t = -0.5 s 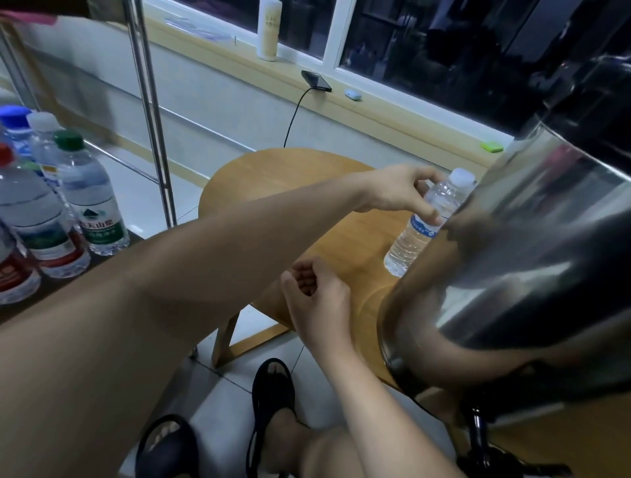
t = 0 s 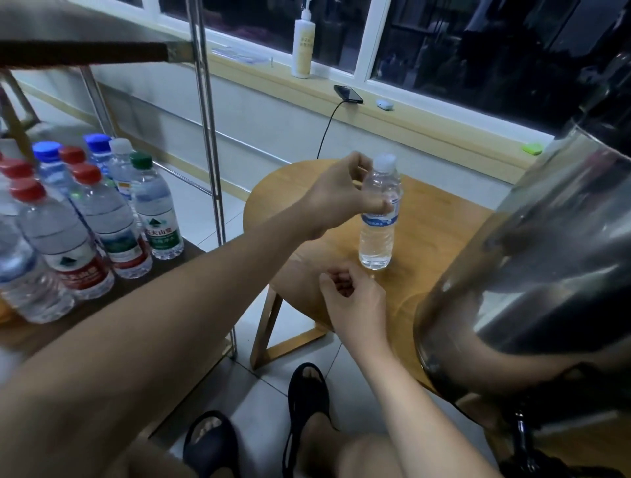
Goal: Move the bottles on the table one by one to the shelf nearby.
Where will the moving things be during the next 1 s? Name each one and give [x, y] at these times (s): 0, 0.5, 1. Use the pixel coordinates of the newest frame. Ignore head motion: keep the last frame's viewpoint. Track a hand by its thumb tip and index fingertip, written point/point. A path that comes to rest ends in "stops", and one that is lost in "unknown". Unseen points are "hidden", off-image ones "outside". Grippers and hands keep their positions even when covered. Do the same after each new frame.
clear water bottle with white cap and blue label: [380, 214] [213, 235] [47, 304]
left hand: [386, 211]/[374, 182] [220, 234]/[198, 203] [73, 283]/[8, 259]
right hand: [327, 278]/[330, 275] [325, 278]/[325, 277] [278, 279]/[275, 275]

